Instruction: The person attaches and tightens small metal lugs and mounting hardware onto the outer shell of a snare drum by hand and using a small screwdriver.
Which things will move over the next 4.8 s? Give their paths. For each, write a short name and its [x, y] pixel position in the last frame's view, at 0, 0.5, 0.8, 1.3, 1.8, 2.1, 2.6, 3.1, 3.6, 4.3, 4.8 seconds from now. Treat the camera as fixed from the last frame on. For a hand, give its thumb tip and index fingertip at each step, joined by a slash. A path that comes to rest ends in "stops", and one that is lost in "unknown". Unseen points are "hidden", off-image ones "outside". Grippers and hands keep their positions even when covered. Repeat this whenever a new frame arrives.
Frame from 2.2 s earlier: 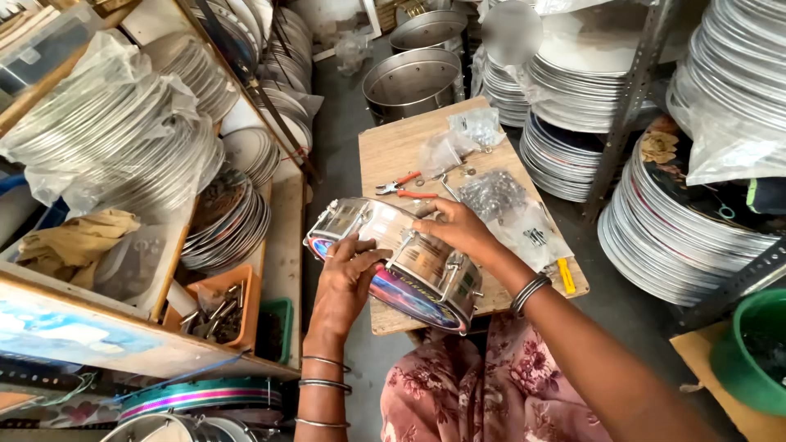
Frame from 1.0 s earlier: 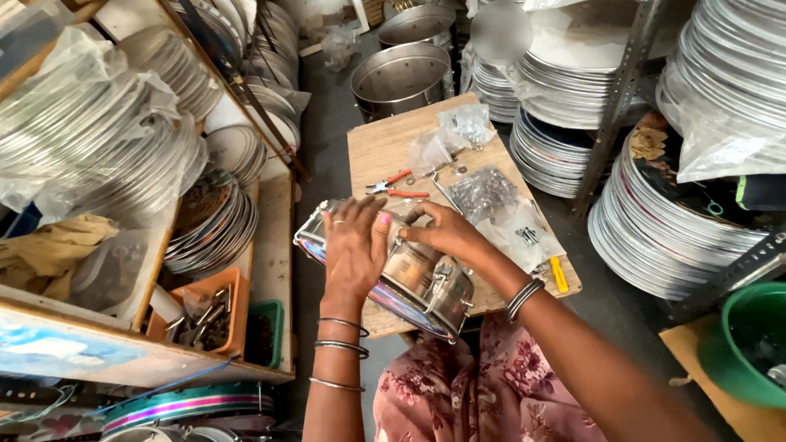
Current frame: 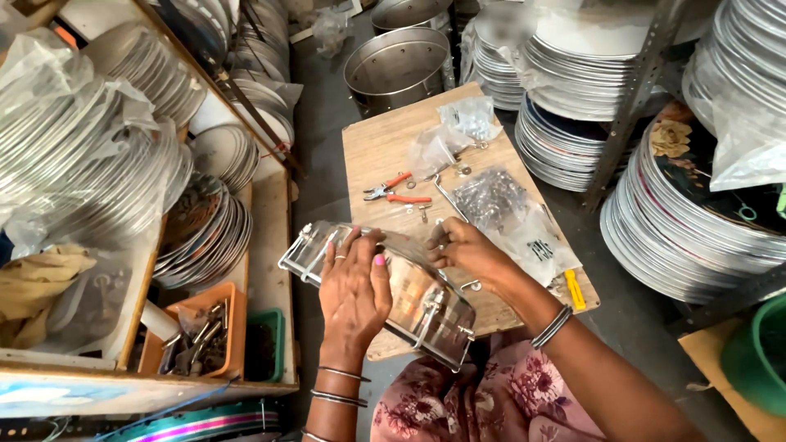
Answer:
left hand: [377, 260]/[379, 235] [376, 263]/[372, 236] [387, 270]/[376, 251] [392, 271]/[382, 260] [395, 271]/[383, 258] [398, 270]/[386, 264] [401, 273]/[387, 259] [402, 272]/[388, 261] [402, 276]/[387, 257] [400, 282]/[390, 266] [398, 286]/[386, 263]
right hand: [436, 248]/[431, 242] [399, 251]/[389, 245] [398, 254]/[391, 248] [402, 255]/[394, 250] [403, 253]/[397, 251] [407, 255]/[401, 255] [405, 251]/[402, 254] [404, 256]/[401, 255] [409, 262]/[403, 259] [413, 274]/[407, 267] [412, 271]/[406, 265]

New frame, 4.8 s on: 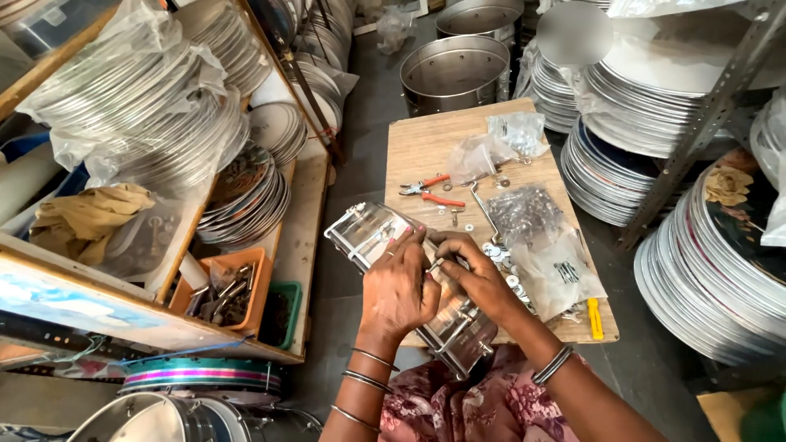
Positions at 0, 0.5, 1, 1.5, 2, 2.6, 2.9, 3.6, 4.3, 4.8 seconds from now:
chrome snare drum: [413, 285] [410, 285] [412, 286] [413, 285] [413, 284] [407, 288] [406, 285] [440, 273] [453, 271] [452, 273]
left hand: [427, 273]/[420, 249] [426, 274]/[420, 256] [427, 279]/[425, 256] [387, 246]/[362, 223] [379, 250]/[359, 219] [372, 252]/[344, 233] [369, 249]/[346, 225] [418, 229]/[392, 200] [434, 230]/[409, 191] [433, 235]/[412, 201]
right hand: [442, 263]/[436, 256] [444, 262]/[438, 254] [446, 269]/[441, 262] [439, 261]/[438, 256] [430, 262]/[436, 253] [430, 276]/[433, 260] [425, 273]/[430, 261] [468, 253]/[489, 209] [472, 236]/[488, 206] [465, 235]/[482, 206]

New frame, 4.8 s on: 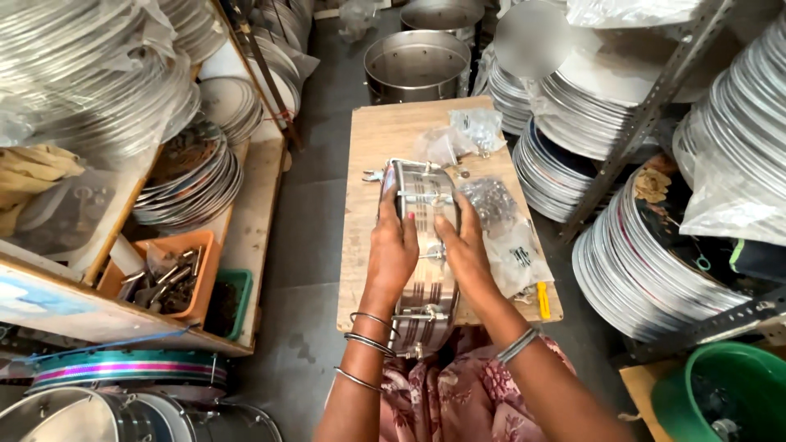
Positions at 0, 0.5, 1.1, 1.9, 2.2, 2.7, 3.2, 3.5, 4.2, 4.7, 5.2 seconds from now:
chrome snare drum: [425, 255] [413, 254] [407, 256] [395, 258] [392, 258] [391, 258] [398, 254] [393, 255] [379, 252] stops
left hand: [409, 216]/[391, 181] [395, 214]/[374, 181] [385, 216]/[367, 187] [366, 215]/[346, 187] [363, 217]/[345, 190] [361, 216]/[343, 190] [382, 264]/[358, 246] [373, 262]/[350, 243] [361, 262]/[338, 249] stops
right hand: [439, 219]/[456, 192] [429, 215]/[447, 189] [431, 248]/[425, 241] [415, 251]/[414, 239] [409, 251]/[410, 244] [408, 248]/[410, 241] [416, 243]/[417, 235] [407, 246]/[408, 238] [397, 243]/[396, 225] [400, 236]/[400, 226] [399, 234]/[401, 224]

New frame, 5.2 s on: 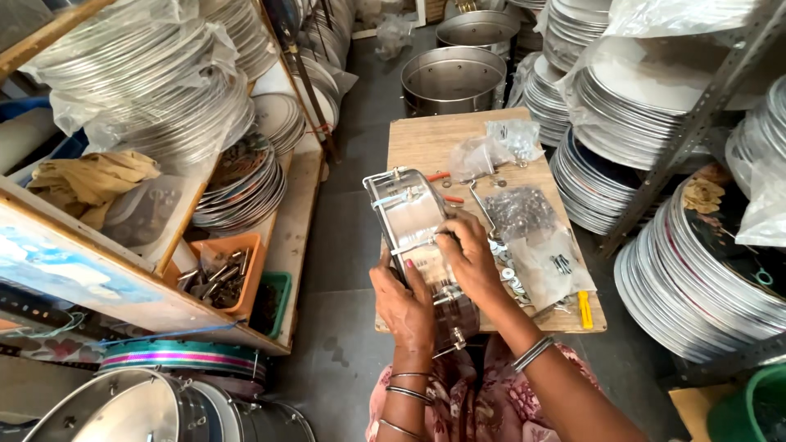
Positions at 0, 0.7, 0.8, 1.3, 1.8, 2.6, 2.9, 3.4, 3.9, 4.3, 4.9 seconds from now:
chrome snare drum: [420, 259] [429, 258] [429, 257] [440, 259] [441, 258] [439, 258] [440, 261] [441, 264] [441, 267] [438, 265] [433, 264]
left hand: [409, 264]/[384, 248] [420, 265]/[398, 245] [421, 264]/[399, 243] [426, 265]/[407, 244] [428, 267]/[408, 246] [426, 266]/[407, 245] [427, 264]/[408, 244] [427, 265]/[410, 243] [425, 269]/[405, 247] [415, 269]/[399, 249] [408, 264]/[392, 244]
right hand: [439, 239]/[441, 230] [449, 248]/[449, 238] [450, 246]/[451, 236] [463, 252]/[465, 234] [464, 249]/[464, 240] [461, 250]/[465, 238] [462, 249]/[465, 237] [463, 250]/[463, 239] [460, 256]/[462, 244] [449, 258]/[452, 243] [452, 310]/[456, 299]

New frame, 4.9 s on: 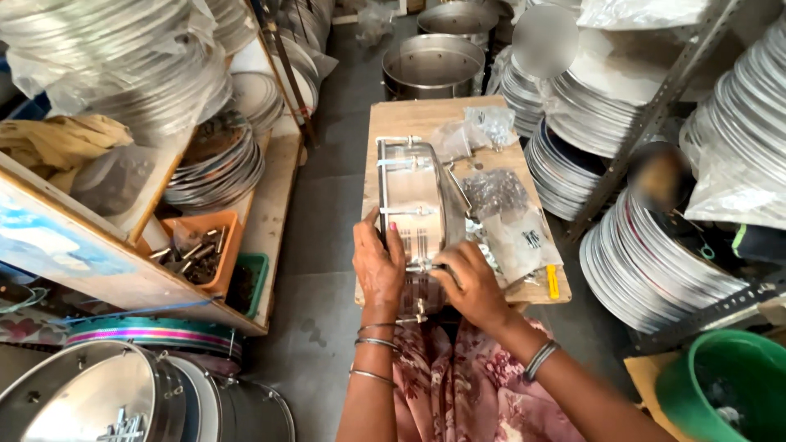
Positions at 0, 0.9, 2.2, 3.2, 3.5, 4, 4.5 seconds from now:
chrome snare drum: [415, 227] [404, 228] [415, 245] [420, 246] [422, 247] [426, 245] [433, 249]
left hand: [391, 227]/[376, 208] [379, 227]/[363, 208] [384, 210]/[368, 200] [394, 217]/[379, 216] [393, 218]/[380, 216] [401, 197]/[363, 177] [406, 187]/[393, 160]
right hand: [432, 271]/[436, 260] [424, 269]/[420, 252] [459, 233]/[457, 221] [429, 212]/[432, 204] [429, 215]/[431, 204] [439, 216]/[439, 206] [447, 221]/[448, 208]

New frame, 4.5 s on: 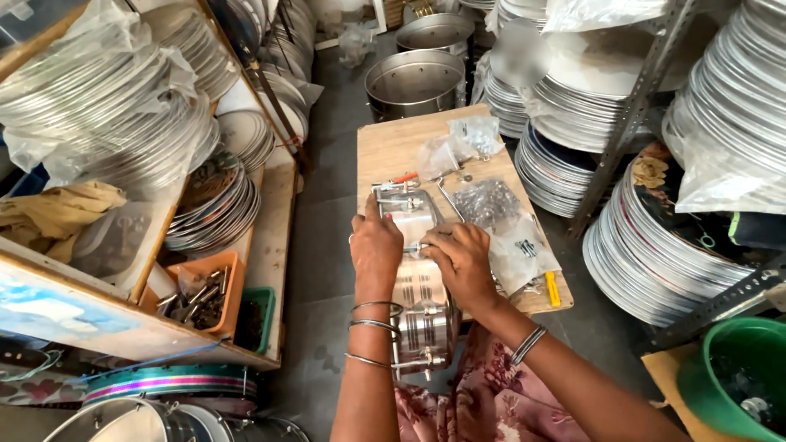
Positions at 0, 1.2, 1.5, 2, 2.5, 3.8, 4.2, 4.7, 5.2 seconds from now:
chrome snare drum: [418, 280] [415, 299] [422, 300] [426, 300] [425, 300] [423, 303] [421, 302] [420, 301] [426, 332]
left hand: [386, 219]/[370, 194] [380, 249]/[351, 231] [394, 255]/[373, 234] [395, 252]/[380, 235] [391, 255]/[375, 233] [390, 258]/[373, 237] [388, 258]/[370, 235] [392, 256]/[372, 244] [401, 308]/[386, 292]
right hand: [425, 252]/[426, 239] [412, 235]/[413, 227] [424, 242]/[430, 234] [429, 242]/[430, 232] [424, 209]/[425, 201] [418, 207]/[422, 213] [417, 208]/[420, 207] [425, 206]/[419, 210] [409, 241]/[408, 238]

